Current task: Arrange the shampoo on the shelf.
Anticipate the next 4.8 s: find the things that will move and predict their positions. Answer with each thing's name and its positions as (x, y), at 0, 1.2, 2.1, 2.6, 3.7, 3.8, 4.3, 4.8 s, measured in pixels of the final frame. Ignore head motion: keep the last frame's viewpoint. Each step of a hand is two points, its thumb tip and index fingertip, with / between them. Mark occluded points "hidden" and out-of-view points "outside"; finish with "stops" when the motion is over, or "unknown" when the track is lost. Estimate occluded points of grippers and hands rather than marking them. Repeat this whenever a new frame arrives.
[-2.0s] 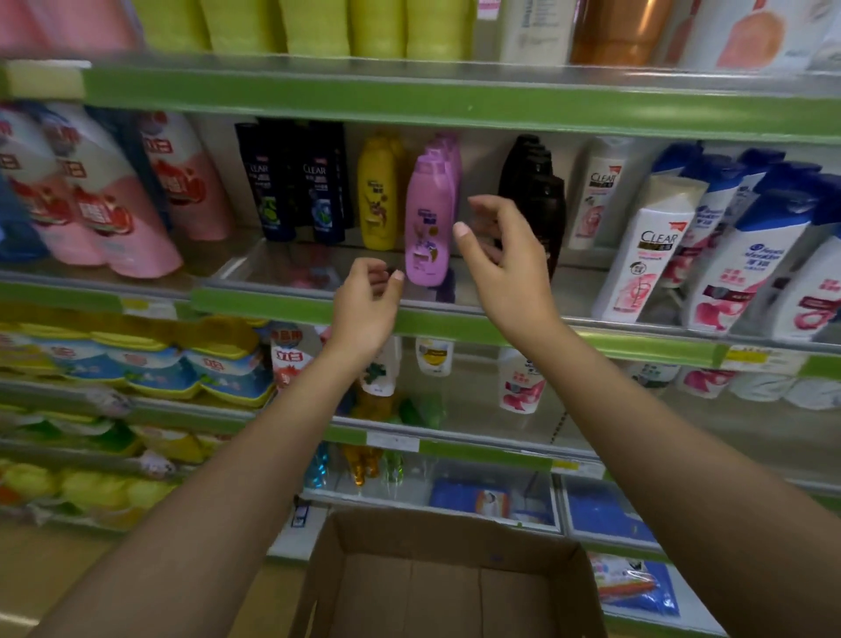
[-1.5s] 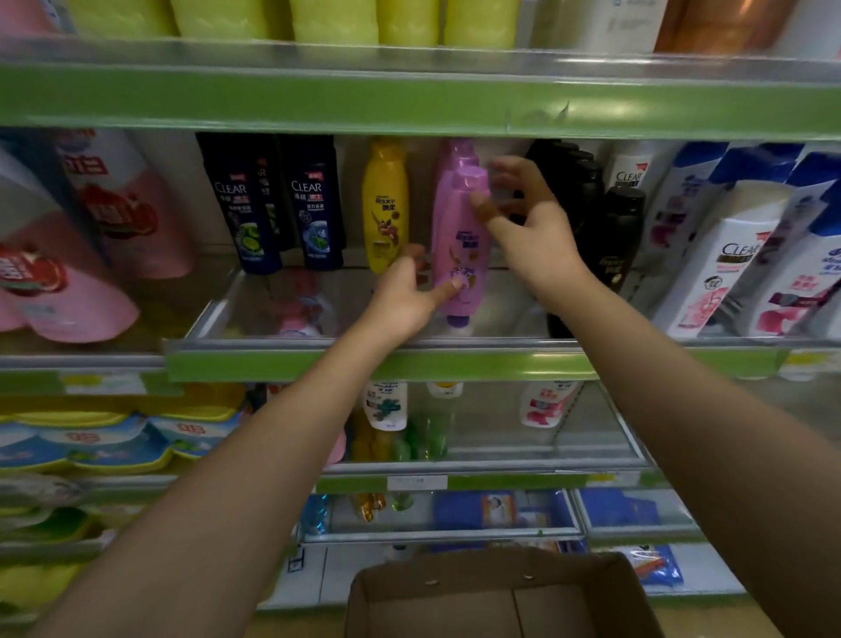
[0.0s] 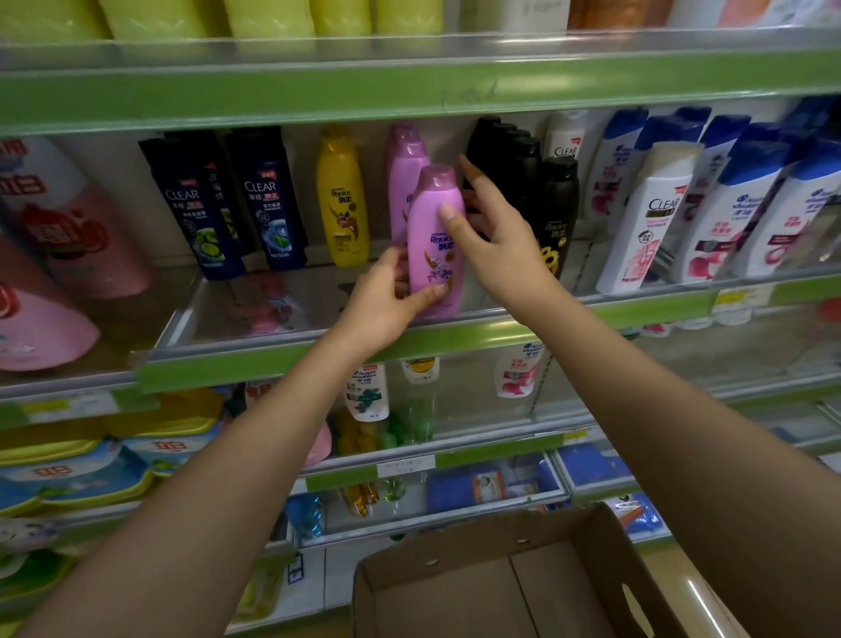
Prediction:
yellow Rejoice shampoo bottle: (343, 201) (343, 201) (342, 212) (339, 231) (345, 253) (345, 254) (349, 241) (349, 241)
left hand: (446, 287)/(425, 252) (334, 251)/(316, 236) (338, 250)/(332, 246) (341, 268)/(334, 261) (346, 295)/(343, 278) (346, 295)/(342, 274) (333, 304)/(318, 273) (243, 266)/(249, 255)
right hand: (443, 207)/(457, 163) (341, 186)/(346, 149) (342, 182)/(345, 153) (359, 223)/(331, 164) (338, 213)/(351, 186) (335, 214)/(350, 186) (331, 217)/(360, 133) (218, 244)/(208, 214)

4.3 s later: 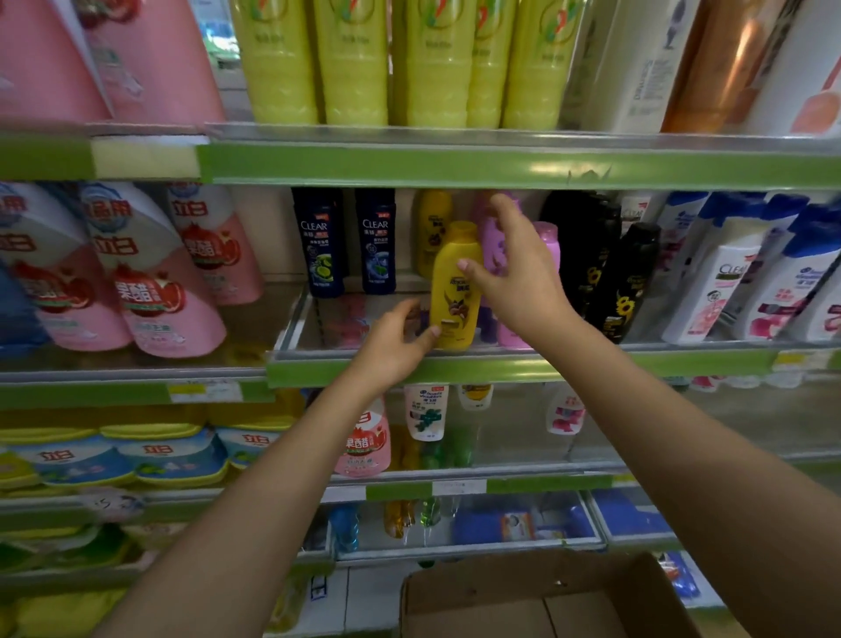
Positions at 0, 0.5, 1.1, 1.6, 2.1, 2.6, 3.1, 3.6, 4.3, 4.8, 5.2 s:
navy Clear bottle with blue graphic: (377, 242) (377, 242) (378, 232) (380, 235) (372, 257) (372, 277) stops
left hand: (440, 327)/(425, 300) (360, 289)/(363, 280) (374, 265)/(367, 255) (375, 265)/(369, 256) (365, 289)/(362, 275) (371, 311)/(365, 290) (374, 316)/(365, 297) (336, 314)/(329, 298) (307, 282)/(301, 269) (326, 266)/(324, 255) (321, 283)/(318, 268)
right hand: (462, 258)/(492, 195) (360, 270)/(355, 246) (393, 197)/(397, 193) (385, 203)/(389, 201) (380, 218)/(383, 216) (378, 237)/(384, 244) (374, 235)/(395, 239) (392, 254)/(406, 235) (321, 233)/(327, 225) (321, 210)/(335, 202) (312, 217)/(330, 209)

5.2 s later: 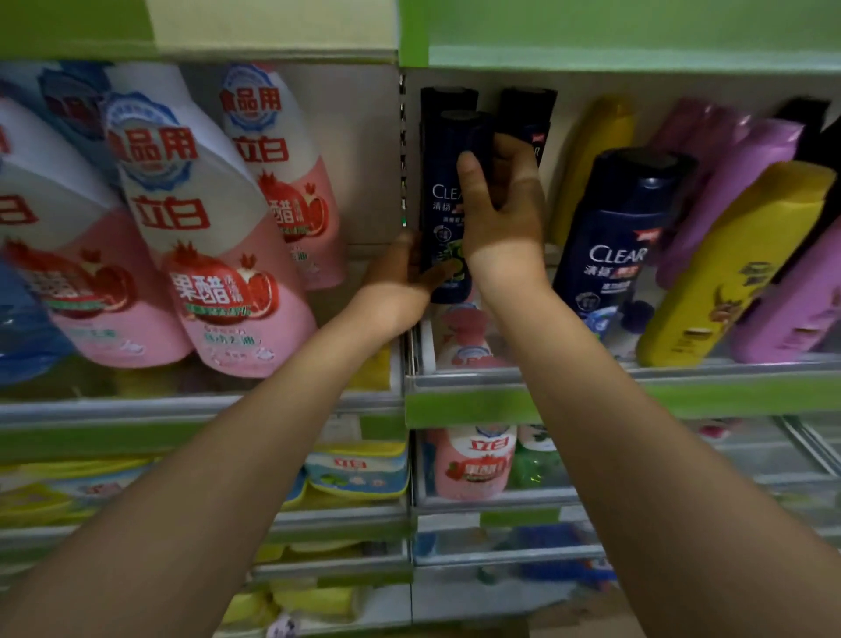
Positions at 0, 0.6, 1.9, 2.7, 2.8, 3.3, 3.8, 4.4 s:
navy Clear bottle with blue graphic: (615, 250) (615, 250) (615, 250) (588, 262) (586, 261) (581, 276) stops
navy Clear bottle with lime graphic: (455, 208) (452, 238) (461, 267) (458, 265) (458, 264) (471, 269) stops
left hand: (453, 262)/(440, 240) (454, 297)/(439, 270) (467, 332)/(448, 289) (467, 340)/(448, 295) (469, 341)/(452, 297) (562, 393)/(507, 332) (704, 350)/(671, 273) (684, 364)/(669, 289)
right hand: (463, 159)/(481, 146) (471, 185)/(492, 164) (502, 232)/(520, 194) (589, 338)/(593, 295) (587, 337)/(591, 294) (761, 327)/(778, 296) (735, 283)/(729, 248) (783, 283)/(774, 239)

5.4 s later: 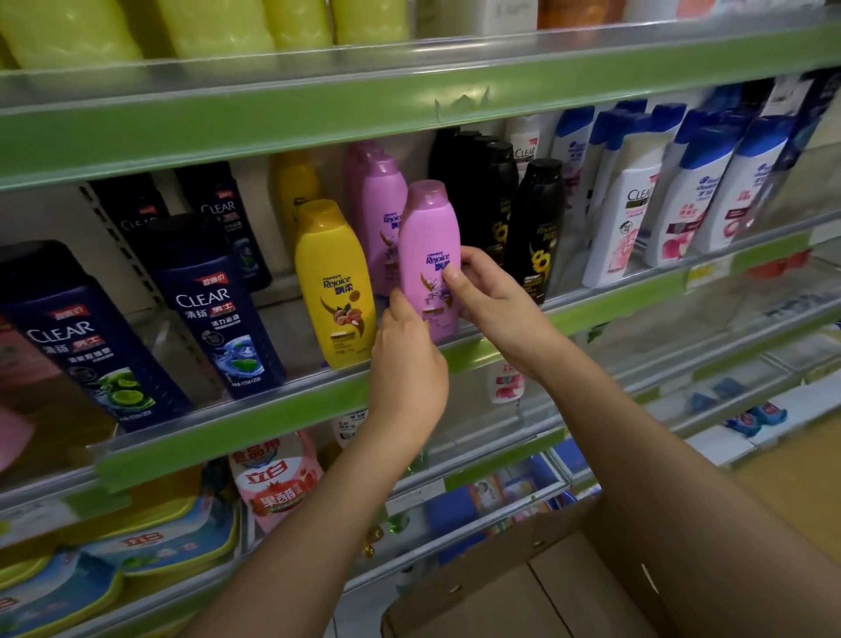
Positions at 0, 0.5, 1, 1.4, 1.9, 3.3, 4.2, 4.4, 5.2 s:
left hand: (422, 328)/(406, 290) (493, 362)/(446, 304) (636, 387)/(582, 338) (697, 367)/(654, 326) (702, 242)/(657, 223) (665, 234)/(653, 212) (676, 249)/(664, 210) (709, 246)/(683, 214) (737, 220)/(720, 202)
right hand: (446, 272)/(435, 258) (507, 286)/(500, 255) (702, 288)/(674, 273) (788, 275)/(777, 252) (728, 212)/(713, 191) (686, 221)/(673, 208) (708, 191)/(699, 166) (790, 164)/(784, 140) (771, 162)/(759, 149)

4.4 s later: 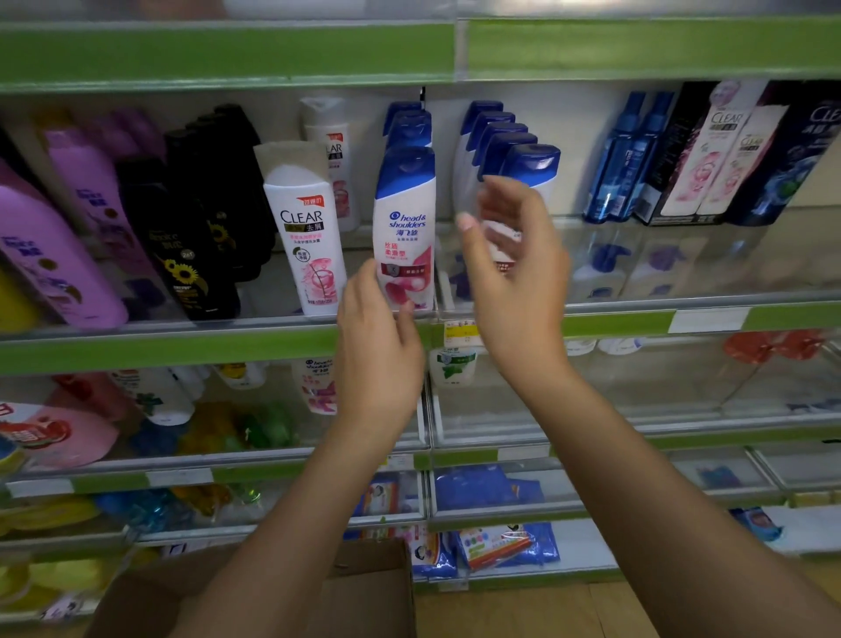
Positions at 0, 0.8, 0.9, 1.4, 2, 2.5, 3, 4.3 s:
left hand: (405, 300)/(378, 253) (499, 277)/(490, 249) (497, 276)/(488, 249) (482, 277)/(470, 245) (395, 283)/(382, 270) (398, 281)/(383, 268) (362, 281)/(345, 265) (315, 289)/(313, 258)
right hand: (469, 214)/(487, 180) (530, 209)/(538, 189) (529, 210)/(536, 189) (532, 209)/(558, 183) (399, 195)/(429, 143) (413, 200)/(431, 143) (417, 188)/(458, 132) (288, 218)/(308, 144)

